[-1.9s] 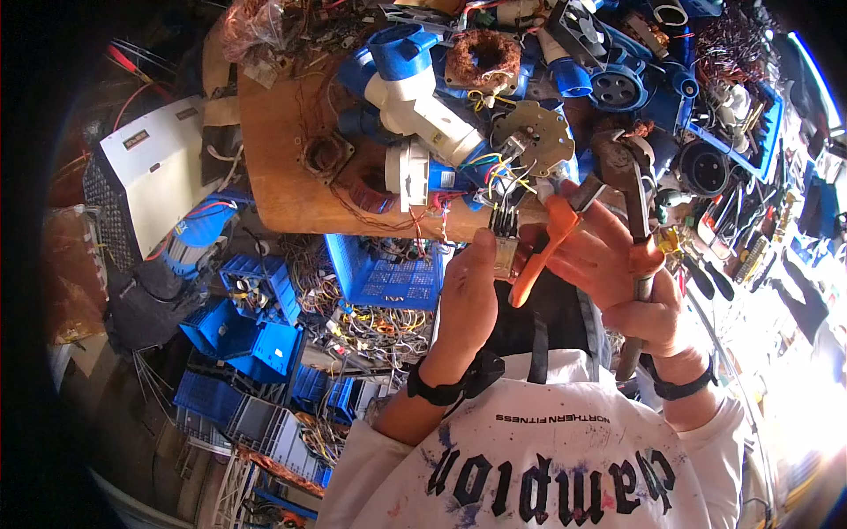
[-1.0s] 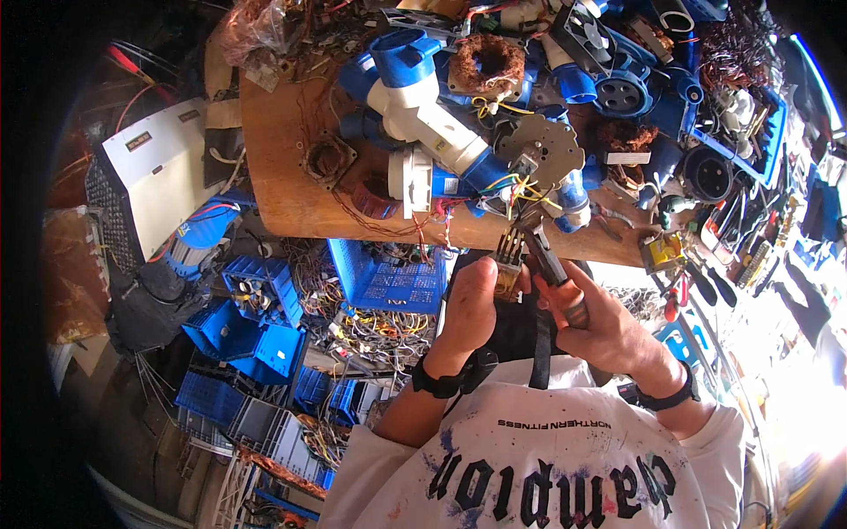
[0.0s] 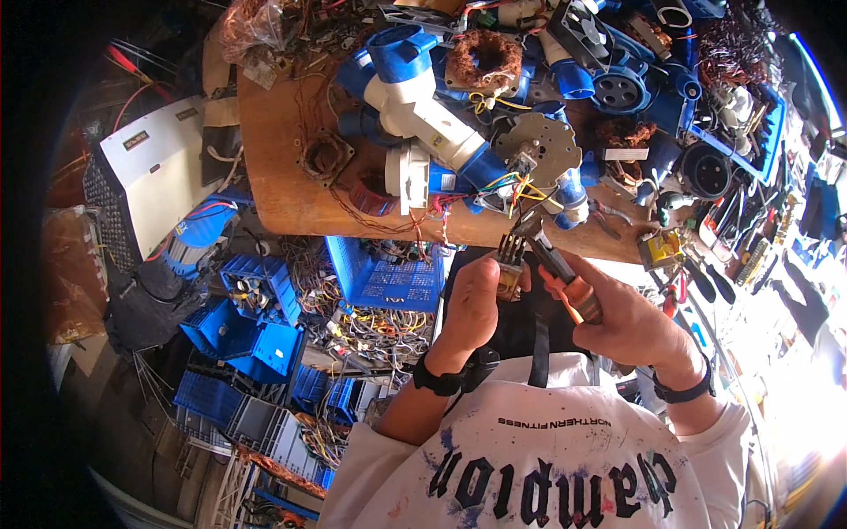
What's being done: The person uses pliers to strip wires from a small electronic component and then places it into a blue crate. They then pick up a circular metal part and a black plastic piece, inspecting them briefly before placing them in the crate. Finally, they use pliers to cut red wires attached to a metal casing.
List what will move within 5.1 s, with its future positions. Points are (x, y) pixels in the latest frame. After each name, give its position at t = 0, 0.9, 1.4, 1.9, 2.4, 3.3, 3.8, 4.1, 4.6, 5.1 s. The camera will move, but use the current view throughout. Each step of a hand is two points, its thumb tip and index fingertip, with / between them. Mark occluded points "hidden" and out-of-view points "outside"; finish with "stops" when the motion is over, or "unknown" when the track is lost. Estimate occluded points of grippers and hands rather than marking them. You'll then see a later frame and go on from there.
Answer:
orange-handled pliers: (561, 275) (563, 277) (563, 278) (562, 271) (564, 266) (564, 260) (567, 225) (560, 230) (572, 217) (602, 286)
small clear-cased relay with black pins: (510, 272) (512, 271) (511, 271) (516, 266) (504, 275) (506, 259) (505, 255) (507, 247) (493, 232) (533, 276)
flat metal disc with yellow wires: (536, 147) (541, 156) (535, 171) (530, 167) (531, 166) (536, 166) (540, 175) (545, 171) (533, 152) (533, 152)
small black cooling fan: hidden (518, 127) (518, 127) (518, 127) (518, 127) (518, 127) (518, 127) (502, 206) (501, 216) (500, 223)
left hand: (485, 258)/(524, 277) (486, 259)/(528, 271) (482, 261)/(526, 274) (505, 263)/(532, 258) (474, 241)/(515, 301) (488, 255)/(526, 248) (477, 248)/(535, 244) (476, 248)/(542, 248) (483, 237)/(537, 265) (503, 282)/(556, 299)
right hand: (582, 334)/(553, 253) (574, 337)/(552, 265) (572, 336)/(551, 270) (556, 315)/(555, 266) (557, 290)/(556, 254) (558, 293)/(562, 280) (550, 244)/(539, 233) (543, 254)/(532, 238) (583, 264)/(593, 258) (613, 364)/(591, 305)

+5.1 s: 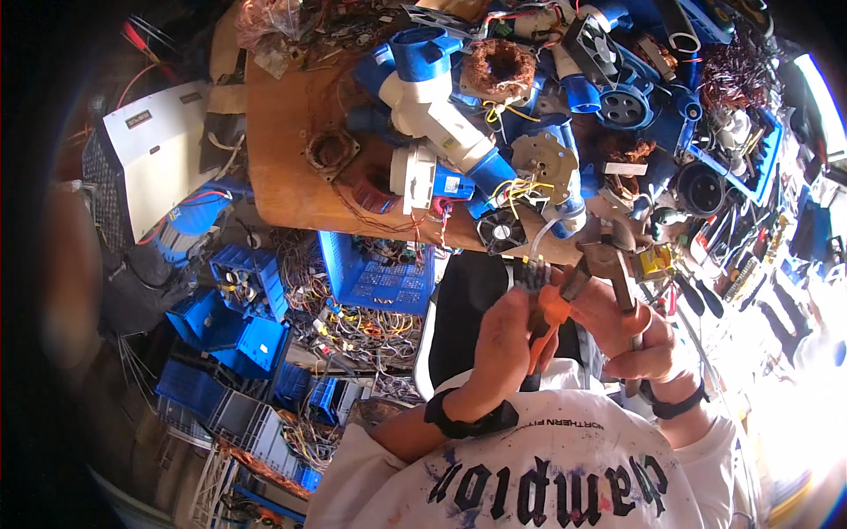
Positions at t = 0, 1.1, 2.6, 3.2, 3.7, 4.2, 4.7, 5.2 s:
orange-handled pliers: (598, 298) (568, 297) (582, 315) (580, 291) (623, 256) (661, 230) (665, 214) (745, 379)
small clear-cased relay with black pins: (533, 284) (521, 297) (537, 312) (534, 304) (522, 300) (524, 383) (505, 517) outside
left hand: (505, 288)/(554, 308) (495, 286)/(541, 304) (518, 328)/(549, 291) (518, 311)/(548, 297) (542, 333)/(522, 285) (558, 419)/(520, 364) (569, 514)/(509, 507) outside
right hand: (607, 373)/(587, 315) (581, 360)/(561, 282) (569, 334)/(574, 288) (568, 345)/(566, 283) (602, 270)/(605, 248) (629, 188)/(633, 186) (634, 178)/(646, 170) (678, 167)/(680, 159)

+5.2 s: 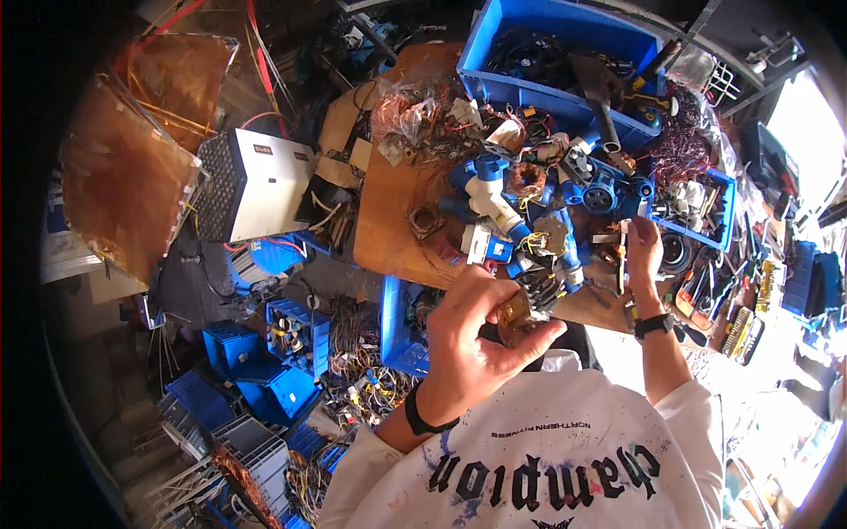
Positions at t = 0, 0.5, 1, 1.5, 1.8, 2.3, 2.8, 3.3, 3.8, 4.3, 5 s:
small clear-cased relay with black pins: (521, 315) (518, 294) (512, 304) (514, 320) (512, 330) (522, 333) (521, 343) (522, 345) (530, 353) (532, 359) (538, 379)
left hand: (553, 324)/(517, 293) (541, 300)/(505, 269) (534, 311)/(497, 282) (536, 326)/(500, 297) (537, 334)/(501, 306) (541, 336)/(507, 307) (555, 357)/(517, 320) (553, 356)/(518, 330) (547, 371)/(534, 323) (541, 376)/(533, 328) (545, 395)/(548, 352)
right hand: (631, 225)/(635, 222) (567, 307)/(572, 290) (556, 301)/(558, 295) (555, 327)/(562, 324) (559, 326)/(567, 322) (568, 338)/(577, 334) (568, 347)/(577, 340) (560, 341)/(580, 327) (573, 340)/(590, 325) (571, 351)/(589, 335) (575, 389)/(584, 372)

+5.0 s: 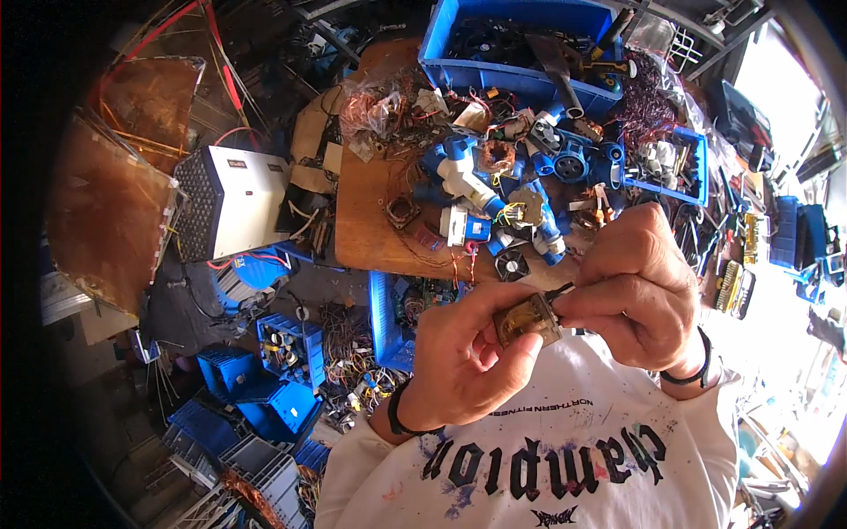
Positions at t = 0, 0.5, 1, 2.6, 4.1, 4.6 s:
small clear-cased relay with black pins: (528, 320) (540, 312) (547, 307) (512, 269) (409, 258) (386, 272)
left hand: (538, 339)/(535, 293) (548, 332)/(545, 291) (553, 328)/(549, 282) (514, 302)/(480, 247) (416, 266)/(413, 259) (393, 273)/(390, 270)
right hand: (569, 325)/(574, 301) (593, 316)/(594, 295) (599, 308)/(595, 288) (543, 268)/(529, 232) (559, 267)/(556, 256) (584, 282)/(580, 273)

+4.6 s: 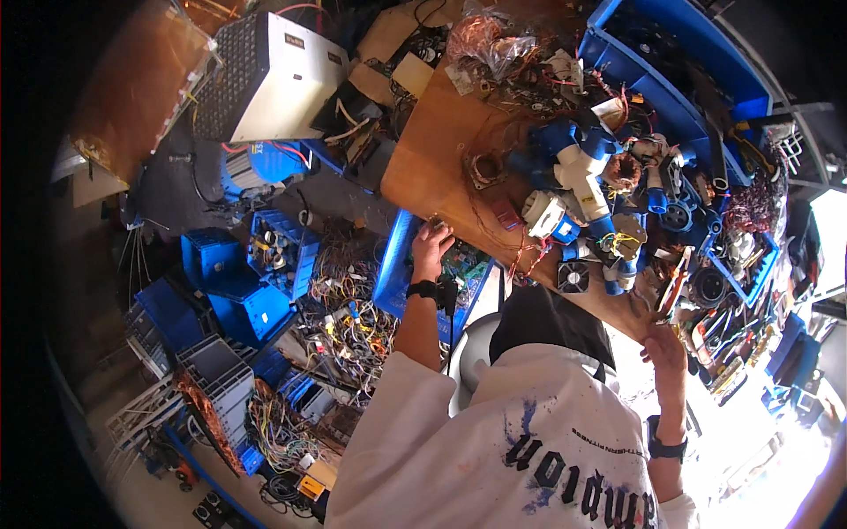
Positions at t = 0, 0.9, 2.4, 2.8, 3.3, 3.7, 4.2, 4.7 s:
small clear-cased relay with black pins: (435, 224) (444, 303) hidden hidden hidden hidden hidden hidden
left hand: (443, 229)/(440, 223) (446, 305)/(459, 308) (449, 293)/(441, 289) (557, 287)/(555, 283) (497, 332)/(498, 332) (461, 326)/(462, 324) (467, 300)/(456, 304) (472, 298)/(456, 307)
right hand: (652, 343)/(650, 330) (632, 333)/(632, 321) (631, 327)/(633, 316) (623, 331)/(624, 322) (612, 328)/(611, 320) (591, 329)/(595, 321) (581, 323)/(590, 315) (583, 319)/(592, 307)

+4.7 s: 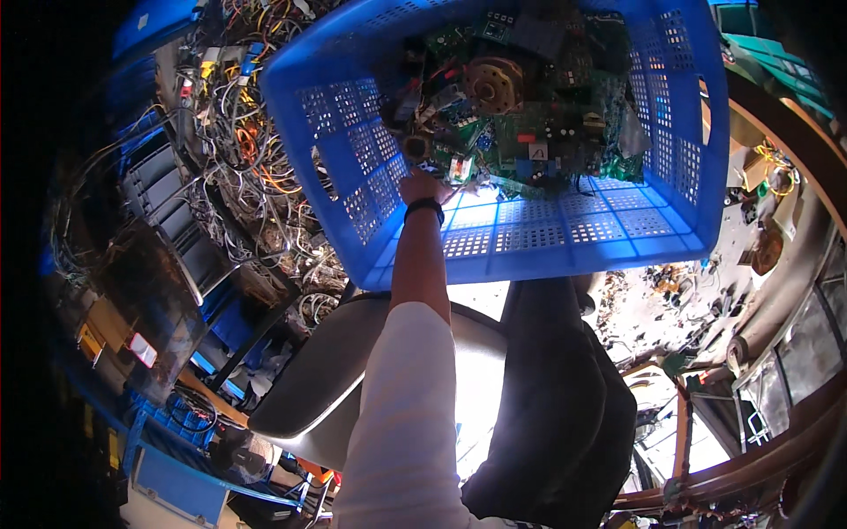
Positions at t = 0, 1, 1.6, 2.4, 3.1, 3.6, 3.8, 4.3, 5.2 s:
right hand: outside/(637, 512) outside unknown

